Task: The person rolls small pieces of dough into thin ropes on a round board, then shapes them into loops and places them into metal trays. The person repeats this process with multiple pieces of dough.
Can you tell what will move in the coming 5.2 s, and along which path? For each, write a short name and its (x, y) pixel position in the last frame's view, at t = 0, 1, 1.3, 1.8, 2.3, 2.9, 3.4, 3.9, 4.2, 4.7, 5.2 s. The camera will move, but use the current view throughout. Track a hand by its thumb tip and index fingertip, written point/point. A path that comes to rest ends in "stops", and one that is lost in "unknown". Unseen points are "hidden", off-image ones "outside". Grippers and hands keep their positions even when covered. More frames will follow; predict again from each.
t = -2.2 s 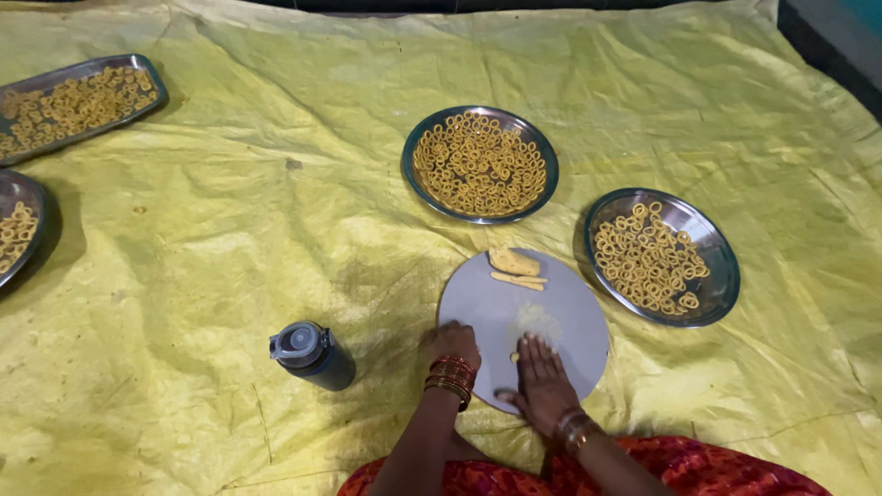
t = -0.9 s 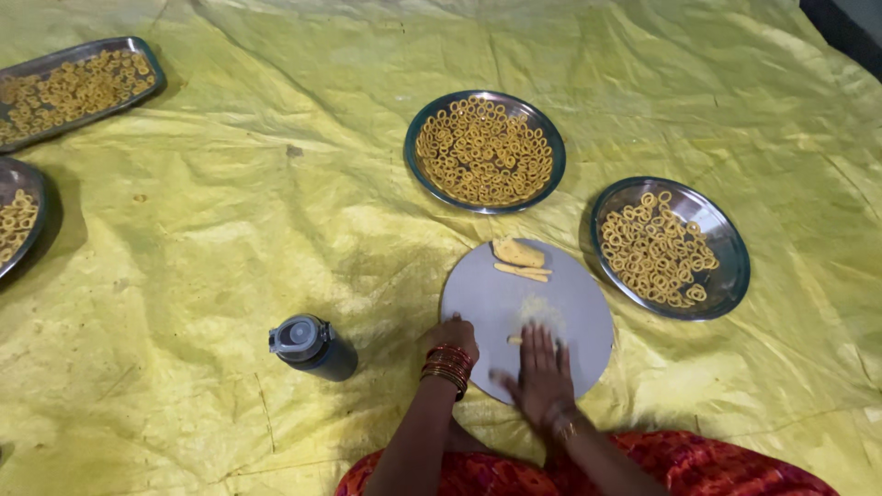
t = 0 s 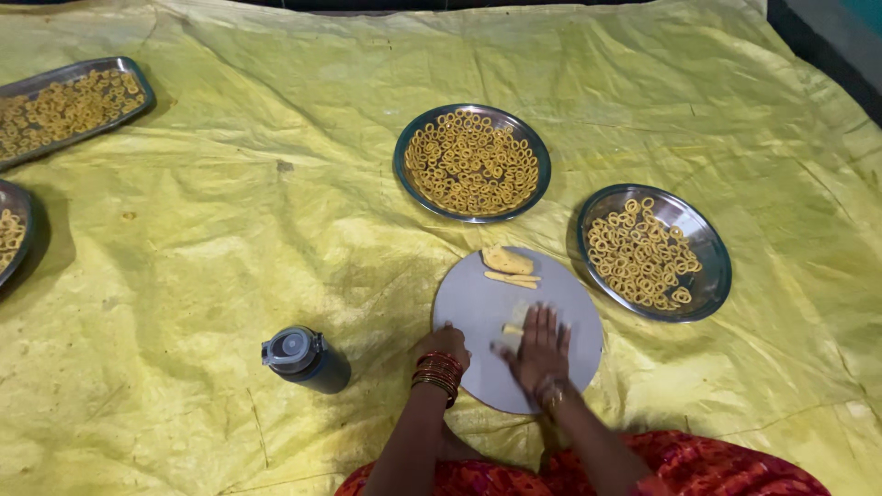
thin yellow dough rope: (526, 332) (524, 365) (523, 339) (521, 346) (521, 361) (515, 352) (515, 358) (512, 359) (513, 352) (508, 364) (509, 363)
left hand: (469, 352)/(450, 333) (468, 354)/(451, 340) (466, 356)/(451, 345) (457, 347)/(456, 345) (459, 347)/(459, 343) (463, 339)/(456, 305) (482, 323)/(453, 301) (485, 321)/(453, 299) (484, 324)/(454, 301) (485, 326)/(455, 301) (482, 331)/(453, 307)
right hand: (495, 341)/(536, 304) (506, 409)/(535, 364) (480, 355)/(515, 312) (481, 379)/(510, 332) (472, 402)/(495, 349) (471, 384)/(485, 336) (465, 398)/(482, 348) (460, 402)/(478, 350) (473, 378)/(496, 328) (471, 407)/(498, 356) (477, 407)/(505, 353)

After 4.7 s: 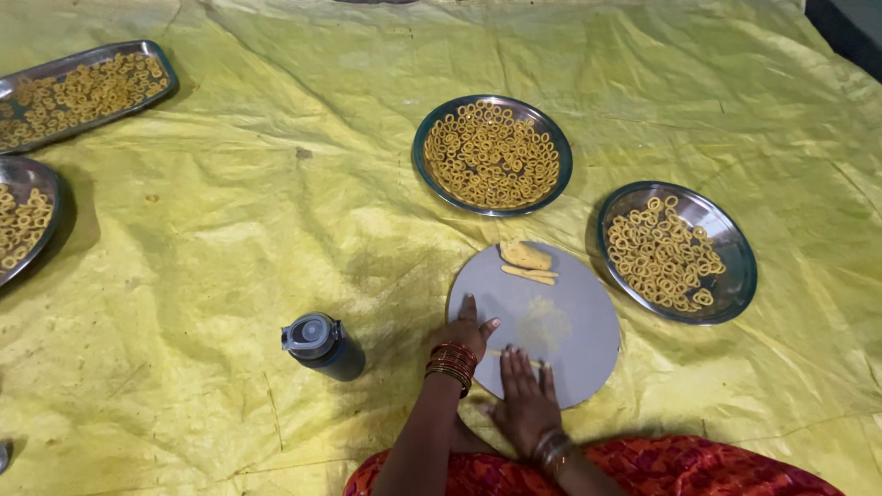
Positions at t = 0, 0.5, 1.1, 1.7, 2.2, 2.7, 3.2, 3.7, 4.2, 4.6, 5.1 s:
thin yellow dough rope: (520, 358) (520, 357) (528, 355) (534, 344) (543, 321) (544, 331) (537, 336) (537, 350) (535, 333) stops
left hand: (497, 319)/(467, 293) (494, 324)/(465, 299) (495, 325)/(468, 302) (494, 331)/(466, 303) (494, 334)/(468, 303) (496, 341)/(468, 307) (495, 342)/(469, 308) (481, 336)/(469, 309) (482, 330)/(465, 298) (496, 322)/(467, 293) (497, 307)/(466, 284)
right hand: (480, 399)/(509, 350) (487, 400)/(517, 346) (501, 387)/(535, 344) (515, 373)/(552, 334) (529, 321)/(568, 292) (532, 336)/(571, 305) (507, 368)/(541, 328) (501, 390)/(534, 350) (492, 353)/(526, 310) (495, 325)/(527, 288) (485, 343)/(510, 301)

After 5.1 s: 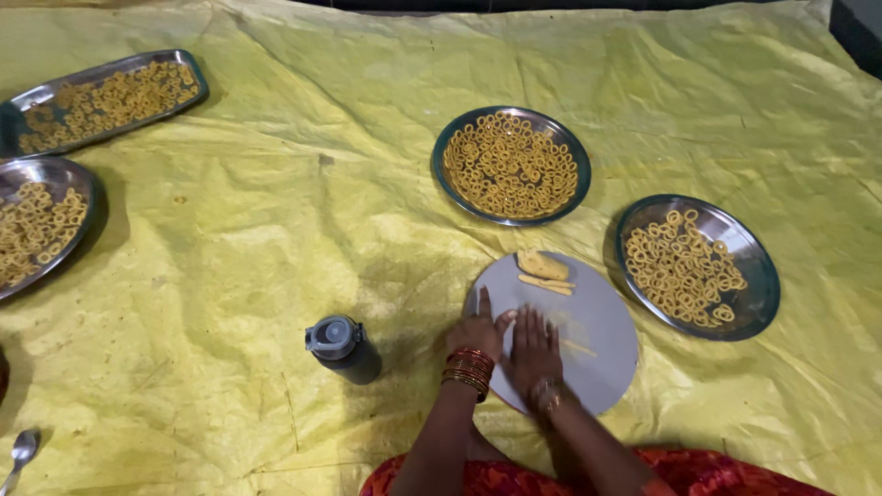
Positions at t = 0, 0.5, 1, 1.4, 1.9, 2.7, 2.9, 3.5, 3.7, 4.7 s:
thin yellow dough rope: (551, 339) (551, 360) (544, 366) (544, 337) (543, 332) (548, 340) (540, 371) (545, 360) (546, 355) (552, 347)
left hand: (512, 314)/(481, 292) (508, 302)/(472, 277) (496, 297)/(463, 271) (490, 297)/(469, 282) (482, 327)/(483, 297) (477, 326)/(476, 295) (480, 325)/(477, 295) (476, 331)/(477, 309) (477, 332)/(477, 315) (477, 337)/(475, 327)
right hand: (499, 350)/(525, 310) (491, 394)/(510, 346) (482, 398)/(500, 350) (482, 338)/(500, 296) (486, 328)/(505, 289) (509, 334)/(546, 299) (490, 407)/(525, 358) (512, 385)/(550, 345) (515, 381)/(551, 343) (528, 365)/(569, 331)

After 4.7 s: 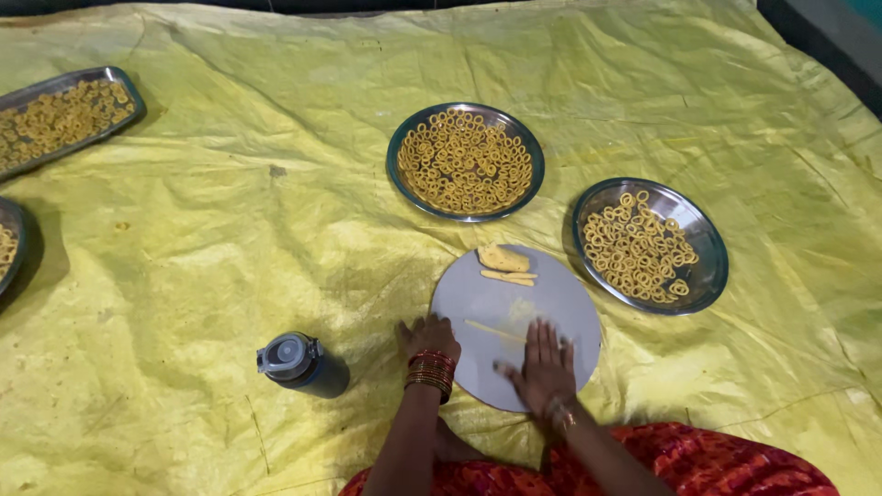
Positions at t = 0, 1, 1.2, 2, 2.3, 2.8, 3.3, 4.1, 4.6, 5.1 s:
thin yellow dough rope: (520, 339) (526, 320) (530, 319) (528, 352) (535, 308) (535, 330) (534, 347) (532, 307) (530, 322) (527, 355)
left hand: (447, 336)/(445, 326) (455, 343)/(442, 332) (456, 343)/(441, 326) (462, 346)/(443, 335) (462, 349)/(444, 331) (462, 350)/(442, 330) (455, 348)/(441, 326) (446, 343)/(439, 322) stops
right hand: (498, 360)/(536, 322) (520, 325)/(553, 291) (527, 337)/(553, 294) (545, 401)/(563, 351) (540, 314)/(569, 275) (544, 345)/(568, 301) (548, 378)/(571, 330) (534, 315)/(564, 277) (498, 372)/(531, 329) (486, 390)/(523, 343)

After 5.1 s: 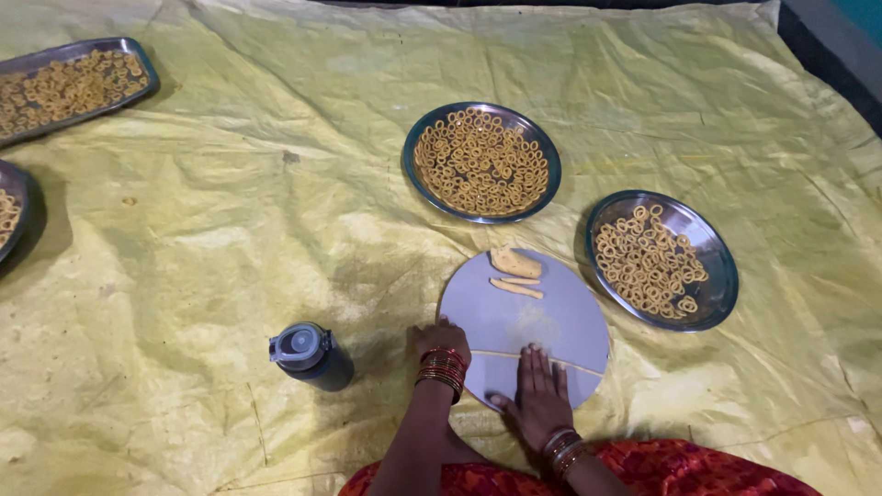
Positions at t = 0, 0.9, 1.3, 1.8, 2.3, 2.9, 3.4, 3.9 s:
thin yellow dough rope: (535, 357) (536, 329) (534, 358) (531, 364) (528, 351) (528, 341) (524, 328) (524, 327)
left hand: (454, 342)/(449, 333) (464, 334)/(448, 314) (459, 315)/(453, 292) (453, 298)/(445, 273) (448, 295)/(440, 270) (447, 295)/(440, 271) (452, 300)/(441, 281) (446, 318)/(444, 297)
right hand: (492, 390)/(530, 345) (474, 337)/(506, 294) (468, 406)/(488, 347) (452, 406)/(478, 353) (459, 378)/(472, 329) (460, 368)/(459, 330) (446, 343)/(454, 301) (455, 329)/(464, 285)

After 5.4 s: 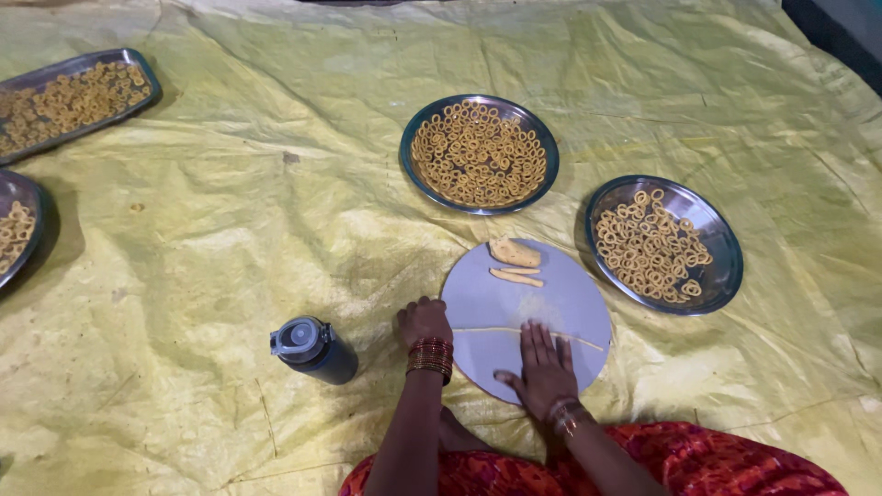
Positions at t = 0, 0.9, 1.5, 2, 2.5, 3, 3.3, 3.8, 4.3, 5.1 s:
thin yellow dough rope: (528, 329) (530, 343) (523, 337) (522, 341) (534, 343) (534, 340) (534, 339) (536, 336) (539, 337) (548, 341)
left hand: (436, 317)/(440, 312) (442, 318)/(441, 307) (445, 322)/(460, 306) (448, 325)/(453, 323) (474, 323)/(472, 314) (475, 327)/(477, 309) (474, 322)/(472, 310) (475, 329)/(480, 314) (482, 334)/(478, 315) (477, 332)/(471, 309)
right hand: (496, 370)/(528, 324) (453, 375)/(454, 338) (553, 330)/(531, 296) (521, 335)/(512, 312) (491, 340)/(491, 327) (495, 327)/(494, 316) (497, 326)/(496, 319) (497, 327)/(494, 322) (495, 329)/(492, 325) (494, 333)/(483, 322)

